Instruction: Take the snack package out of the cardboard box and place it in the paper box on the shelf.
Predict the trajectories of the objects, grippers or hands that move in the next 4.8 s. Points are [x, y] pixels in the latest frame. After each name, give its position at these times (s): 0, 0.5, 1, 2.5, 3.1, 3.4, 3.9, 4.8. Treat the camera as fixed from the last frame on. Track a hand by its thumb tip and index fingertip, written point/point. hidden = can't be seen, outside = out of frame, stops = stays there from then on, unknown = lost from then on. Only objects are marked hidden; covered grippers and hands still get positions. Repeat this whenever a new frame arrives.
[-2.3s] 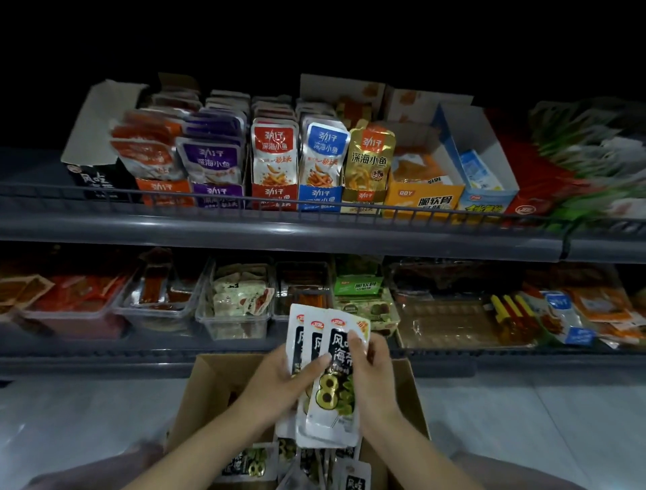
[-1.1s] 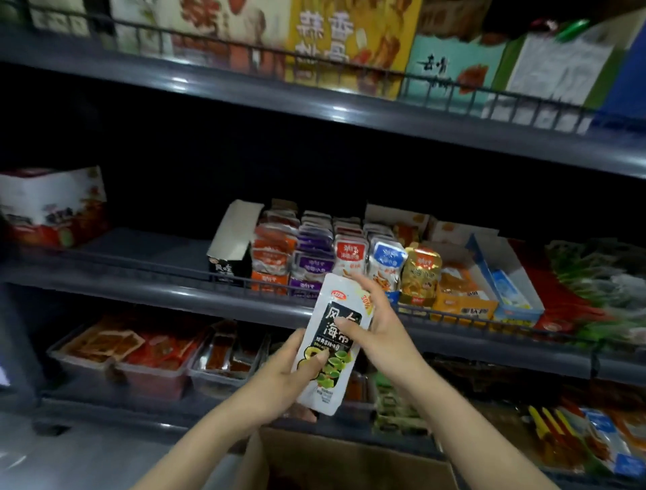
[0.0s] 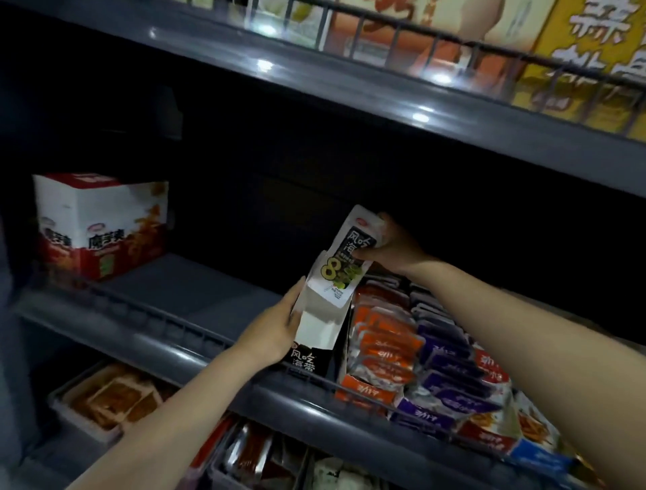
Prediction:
first bunch of white kelp snack packets: [346, 258] [340, 284] [337, 290] hidden hidden hidden hidden [353, 287]
left hand: [302, 306]/[306, 269] [314, 312]/[323, 277] [315, 314]/[324, 278] outside outside outside outside outside
right hand: [352, 252]/[369, 217] [344, 277]/[349, 239] [346, 278]/[345, 246] outside outside outside outside outside

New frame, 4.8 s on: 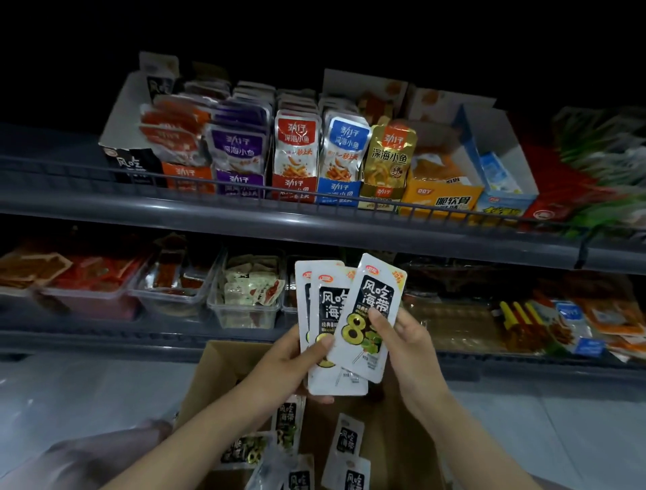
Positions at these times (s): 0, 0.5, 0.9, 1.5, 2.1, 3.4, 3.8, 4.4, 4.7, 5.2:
second bunch of white kelp snack packets: [348, 323] [338, 325] [344, 301] [192, 213] [143, 14] [159, 108] [151, 88] stops
left hand: [332, 339]/[336, 321] [313, 315]/[329, 307] [324, 293]/[335, 285] [174, 236]/[197, 196] [48, 93]/[53, 81] [110, 113]/[100, 87] [96, 161]/[86, 126] [219, 374]/[211, 338] [235, 372]/[216, 333] [245, 352]/[229, 323]
right hand: [371, 311]/[363, 305] [345, 325]/[337, 318] [355, 291]/[349, 280] [187, 193]/[195, 123] [149, 15]/outside [156, 97]/[149, 43] [181, 85]/[178, 21] [291, 395]/[282, 374] [302, 439]/[315, 415] [291, 431]/[302, 432]

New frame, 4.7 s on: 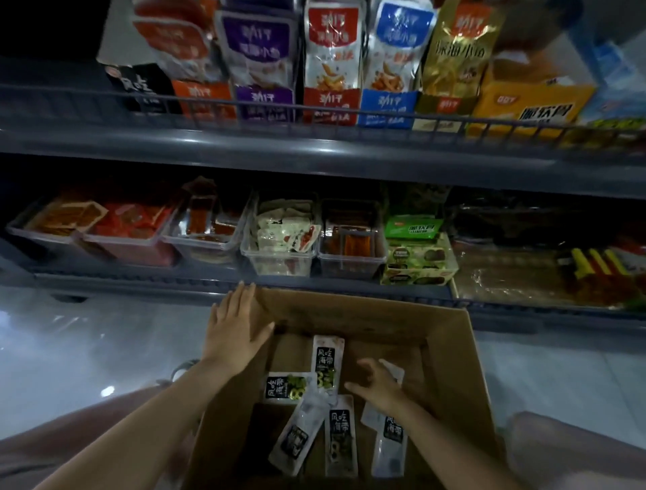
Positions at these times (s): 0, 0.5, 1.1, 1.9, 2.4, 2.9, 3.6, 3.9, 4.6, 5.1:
third bunch of white kelp snack packets: [326, 367] [326, 367] [328, 378] [326, 374] [331, 373] [337, 373] [366, 301] [364, 320] [334, 298] [146, 159]
left hand: [273, 318]/[251, 279] [282, 299]/[264, 270] [283, 298]/[264, 272] [282, 297]/[263, 270] [282, 298]/[263, 271] [283, 297]/[264, 271] [346, 297]/[351, 296] [345, 324]/[342, 307] [297, 282]/[327, 280] [135, 155]/[160, 116]
right hand: [342, 384]/[355, 361] [330, 373]/[341, 374] [340, 372]/[338, 364] [330, 381]/[332, 385] unknown

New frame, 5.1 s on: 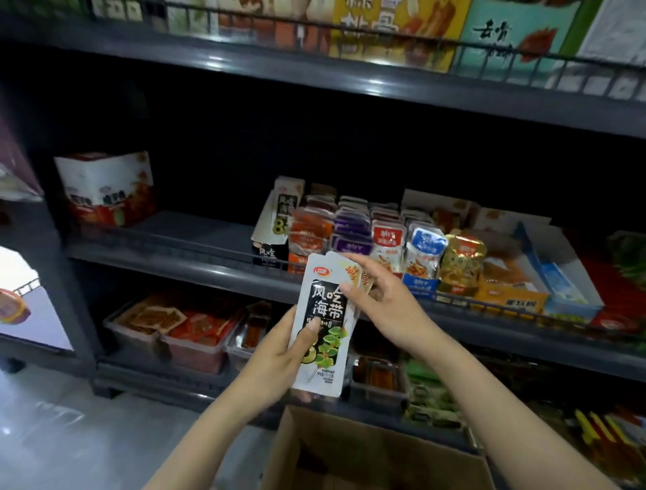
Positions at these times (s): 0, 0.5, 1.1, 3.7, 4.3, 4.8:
third bunch of white kelp snack packets: [327, 323] [268, 213] [283, 169] hidden hidden hidden
left hand: [322, 321]/[332, 302] [273, 213]/[278, 214] [263, 217]/[261, 207] outside/[337, 468] outside/[322, 475] outside/[317, 486]
right hand: [338, 283]/[335, 251] [292, 226]/[287, 186] [298, 173]/[313, 145] outside outside outside

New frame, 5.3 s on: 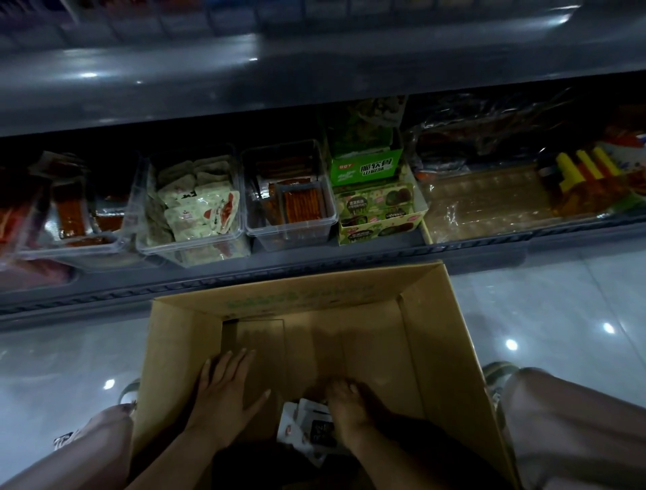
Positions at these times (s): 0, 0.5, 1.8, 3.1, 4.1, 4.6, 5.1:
fourth bunch of white kelp snack packets: [316, 426] [332, 382] [314, 318] [336, 355] [292, 326] [292, 312] [88, 426]
left hand: [271, 390]/[251, 342] [265, 375]/[247, 340] [282, 326]/[275, 299] unknown
right hand: [336, 405]/[329, 377] [330, 380]/[332, 357] [359, 299]/[340, 261] [368, 293]/[365, 263] [333, 268]/[300, 265] [315, 309]/[303, 284] [102, 396]/[86, 336]

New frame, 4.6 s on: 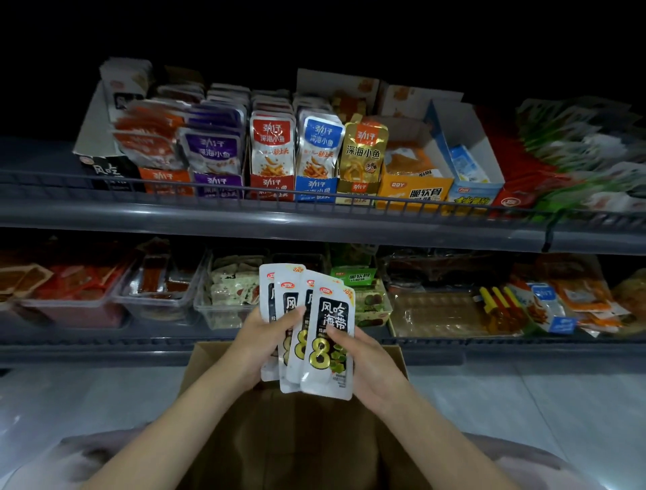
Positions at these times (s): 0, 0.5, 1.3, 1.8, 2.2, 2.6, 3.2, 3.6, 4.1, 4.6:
fourth bunch of white kelp snack packets: [311, 331] [274, 320] [37, 130] [94, 31] [112, 61] [117, 112] [123, 125] stops
left hand: [303, 304]/[305, 300] [245, 263]/[275, 281] [8, 140]/[45, 105] outside [84, 127]/[80, 110] [88, 135]/[87, 107] [86, 133]/[84, 103] [86, 132]/[81, 99] [82, 134]/[78, 98] [81, 137]/[84, 104]
right hand: [322, 330]/[316, 322] [279, 312]/[270, 301] [39, 118]/outside [87, 28]/outside [109, 58]/[125, 2] [105, 114]/[112, 63] [127, 129]/[115, 48] [123, 136]/[108, 57] [125, 120]/[95, 59] [126, 122]/[100, 59]

